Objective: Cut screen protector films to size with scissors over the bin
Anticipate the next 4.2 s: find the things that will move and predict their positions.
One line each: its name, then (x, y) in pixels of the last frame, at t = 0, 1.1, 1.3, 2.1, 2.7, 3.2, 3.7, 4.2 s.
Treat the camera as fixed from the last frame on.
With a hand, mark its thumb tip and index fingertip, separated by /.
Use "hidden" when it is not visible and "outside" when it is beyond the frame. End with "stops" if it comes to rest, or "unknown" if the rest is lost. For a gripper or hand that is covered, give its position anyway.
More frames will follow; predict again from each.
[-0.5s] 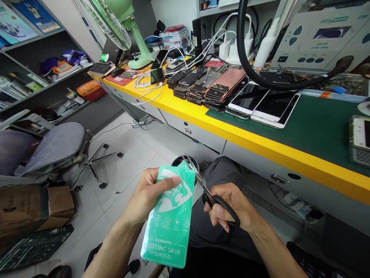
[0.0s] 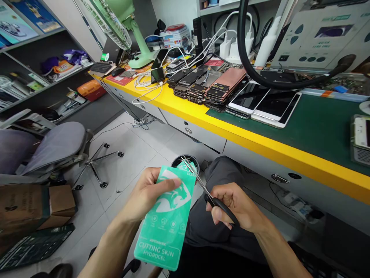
green screen protector film: (166, 217) (167, 220) (167, 220) (157, 220) (145, 207) (142, 194) (144, 194) (155, 204)
black-handled scissors: (210, 198) (213, 198) (213, 198) (207, 199) (195, 191) (192, 180) (194, 174) (190, 173)
left hand: (183, 181)/(175, 195) (185, 183)/(172, 196) (185, 183)/(170, 197) (178, 184)/(174, 192) (166, 177)/(162, 184) (161, 173)/(152, 180) (164, 176)/(152, 184) (176, 184)/(164, 188)
right hand: (210, 218)/(211, 215) (217, 217)/(213, 217) (215, 216)/(214, 218) (205, 216)/(212, 217) (192, 206)/(204, 208) (189, 191)/(202, 195) (187, 185)/(191, 189) (181, 190)/(189, 187)

